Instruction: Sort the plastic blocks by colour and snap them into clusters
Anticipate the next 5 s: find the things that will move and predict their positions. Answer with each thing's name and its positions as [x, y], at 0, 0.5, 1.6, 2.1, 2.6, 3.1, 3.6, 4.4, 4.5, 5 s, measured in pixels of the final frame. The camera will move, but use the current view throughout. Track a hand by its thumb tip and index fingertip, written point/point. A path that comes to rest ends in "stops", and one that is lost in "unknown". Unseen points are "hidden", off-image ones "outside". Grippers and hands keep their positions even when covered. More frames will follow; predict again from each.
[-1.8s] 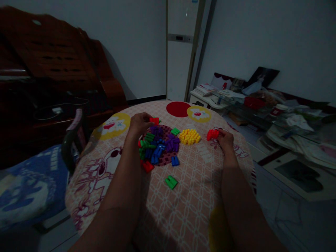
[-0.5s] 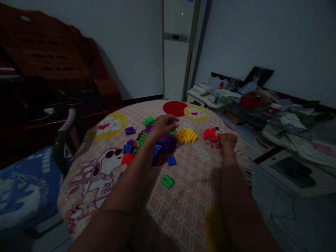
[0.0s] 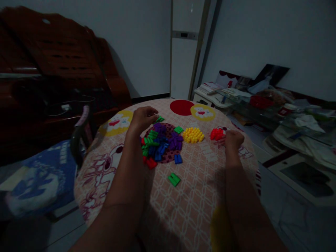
red plastic block: [152, 163] [152, 163] [171, 140] [189, 130] [193, 131] [233, 132] [224, 135] hidden hidden hidden
red plastic block: hidden hidden hidden [167, 133] [186, 140] [195, 146] [196, 153] [199, 140] [199, 140] [225, 137]
left hand: [159, 117]/[158, 115] [146, 140]/[147, 138] [150, 141]/[156, 135] [169, 128]/[174, 121] [187, 135]/[191, 130] [195, 141]/[199, 138] [196, 147]/[200, 147] [197, 135]/[199, 130] stops
right hand: [223, 129]/[220, 131] [156, 165]/[150, 159] [171, 144]/[170, 142] [187, 133]/[187, 134] [189, 133]/[189, 136] [230, 131]/[227, 134] [227, 131]/[223, 135] [200, 138]/[198, 137] [200, 141]/[198, 139] [228, 134]/[229, 137]

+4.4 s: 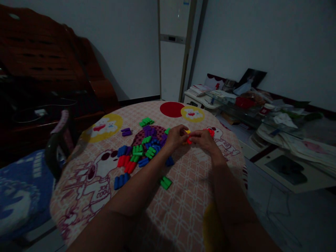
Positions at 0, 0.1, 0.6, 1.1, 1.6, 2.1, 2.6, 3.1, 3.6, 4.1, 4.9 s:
red plastic block: [189, 141] [189, 142] [215, 137] hidden hidden hidden hidden hidden hidden hidden hidden
red plastic block: [123, 161] [123, 161] [123, 161] [123, 161] [123, 161] [125, 158] [198, 144] [209, 140] [208, 140] [204, 141] hidden
left hand: [187, 137]/[189, 131] [188, 137]/[189, 132] [187, 135]/[189, 132] [185, 126]/[187, 123] [175, 143]/[177, 141] [128, 159]/[123, 155] [198, 142]/[192, 140] [193, 148]/[191, 142] [175, 140]/[176, 133] [153, 130]/[153, 125] [198, 136]/[198, 130]
right hand: [190, 140]/[188, 138] [190, 142]/[188, 140] [217, 133]/[218, 136] [219, 132]/[216, 137] [195, 137]/[196, 142] [214, 140]/[210, 143] [206, 138]/[202, 142] [205, 140]/[206, 139] [210, 141]/[208, 138] [208, 142]/[206, 140] [202, 140]/[207, 139]

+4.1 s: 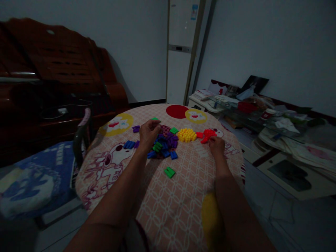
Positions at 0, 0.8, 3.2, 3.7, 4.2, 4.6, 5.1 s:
red plastic block: [140, 158] [140, 158] hidden [182, 135] [194, 139] [202, 137] [214, 139]
left hand: [161, 126]/[160, 123] [200, 135]/[200, 130] [141, 155]/[144, 151] [183, 138]/[182, 135] [191, 147]/[195, 140] [191, 145]/[191, 141] [188, 148]/[189, 144]
right hand: [209, 141]/[208, 139] [204, 139]/[208, 138] [213, 142]/[211, 140] [189, 141]/[188, 137] [191, 142]/[193, 139] [200, 139]/[200, 137] [211, 142]/[211, 139]

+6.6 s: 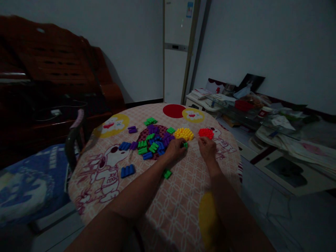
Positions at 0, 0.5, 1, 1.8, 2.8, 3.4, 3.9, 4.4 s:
green plastic block: [185, 145] [185, 145] [186, 147] [219, 145] stops
green plastic block: [150, 122] [150, 122] [150, 122] [150, 122] [158, 134] hidden hidden hidden
left hand: [184, 148]/[186, 145] [183, 148]/[186, 143] [181, 146]/[185, 141] [147, 127]/[146, 121] [163, 137]/[162, 137] [150, 141]/[153, 137] [142, 142]/[143, 138] [149, 144]/[148, 138]
right hand: [200, 139]/[198, 141] [191, 144]/[190, 147] [186, 148]/[188, 148] [218, 146]/[218, 149] [216, 146]/[217, 148] stops

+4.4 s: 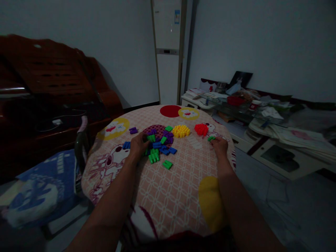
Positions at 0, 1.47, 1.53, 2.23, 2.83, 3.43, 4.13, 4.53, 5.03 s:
green plastic block: hidden [142, 151] [142, 151] [142, 151] [142, 151] [142, 152] [175, 139] [205, 140] [207, 140]
right hand: [212, 140]/[211, 140] [214, 139]/[215, 139] [215, 139]/[215, 139] [219, 138]/[215, 141] [212, 139]/[214, 139] [213, 139]/[215, 140] [213, 140]/[215, 140] [216, 137]/[214, 139] [220, 137]/[215, 140]

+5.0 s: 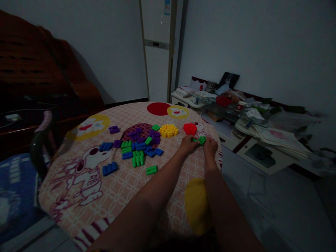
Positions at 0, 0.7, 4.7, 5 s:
green plastic block: [155, 127] [155, 127] [166, 119] [193, 139]
left hand: [198, 143]/[197, 140] [198, 142]/[198, 138] [165, 119]/[166, 116] [190, 139]/[190, 138]

